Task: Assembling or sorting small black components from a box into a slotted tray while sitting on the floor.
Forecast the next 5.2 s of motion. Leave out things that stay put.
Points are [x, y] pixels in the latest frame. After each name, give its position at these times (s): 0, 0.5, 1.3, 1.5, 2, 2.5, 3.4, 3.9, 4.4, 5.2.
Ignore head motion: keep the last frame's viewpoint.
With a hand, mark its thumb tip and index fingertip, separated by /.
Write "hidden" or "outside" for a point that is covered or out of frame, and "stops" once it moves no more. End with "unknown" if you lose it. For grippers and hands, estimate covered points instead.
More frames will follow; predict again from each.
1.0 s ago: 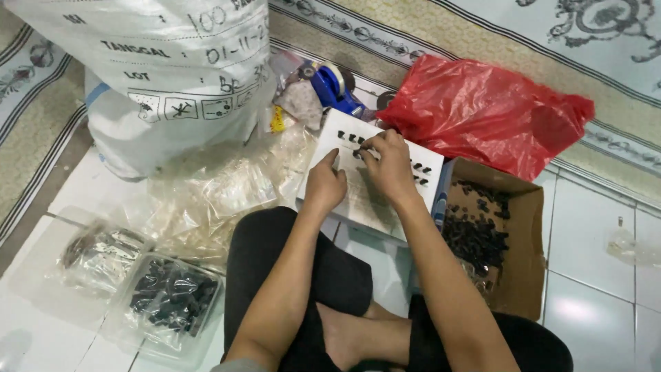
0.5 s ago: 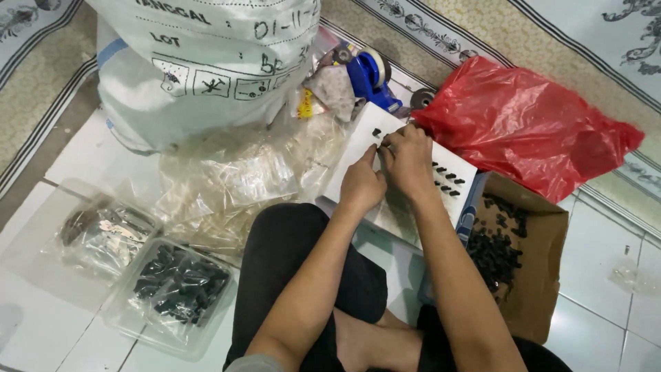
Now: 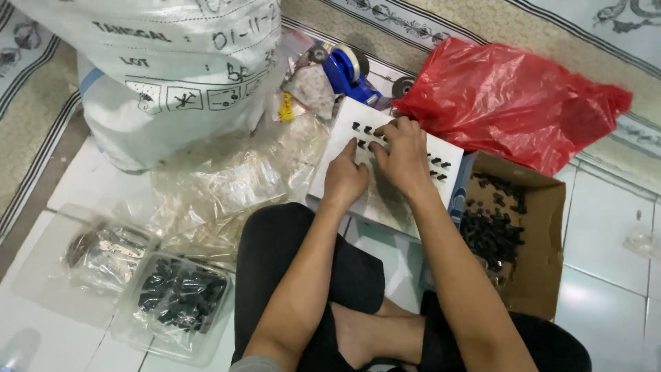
small black plastic component: hidden hidden hidden hidden hidden [513, 202] [519, 241] [485, 261] [506, 346] outside
left hand: [361, 165]/[352, 140] [458, 204]/[465, 190] [478, 188]/[474, 189] [490, 195]/[486, 195] [487, 189]/[485, 190] [513, 206]/[512, 201] [529, 249]/[530, 240] [490, 266]/[495, 259] [513, 371]/[524, 359] outside
right hand: [375, 144]/[379, 138] [531, 233]/[533, 228] [488, 208]/[485, 205] [501, 211]/[497, 215] [509, 211]/[504, 210] [520, 205]/[518, 202] [521, 245]/[514, 238] [488, 264]/[485, 256] [504, 351]/[509, 340] outside

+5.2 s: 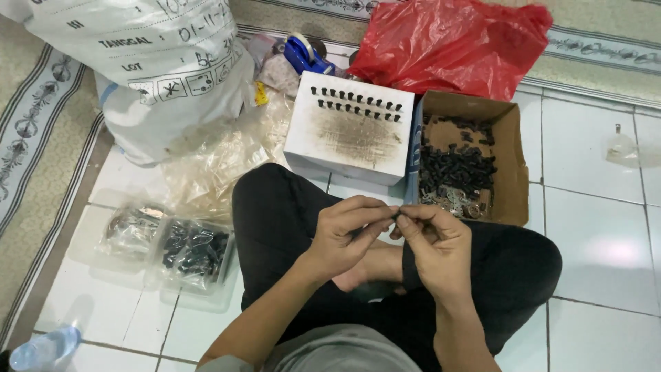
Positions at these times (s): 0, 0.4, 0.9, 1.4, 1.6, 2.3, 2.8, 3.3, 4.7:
small black plastic component: [397, 215] [381, 200] [357, 169] [315, 101] stops
left hand: [388, 219]/[398, 211] [373, 202]/[380, 192] [348, 171]/[350, 160] [293, 118]/[287, 99] [299, 118]/[295, 102] [304, 116]/[302, 100] [305, 109]/[294, 96] [409, 140]/[415, 130] [447, 139]/[447, 141]
right hand: [400, 217]/[401, 210] [385, 205]/[387, 196] [361, 176]/[363, 165] [316, 99]/[316, 95] [315, 100]/[313, 97] [316, 104]/[311, 96] [329, 105]/[328, 93] [477, 175]/[480, 168] [465, 151]/[463, 154]

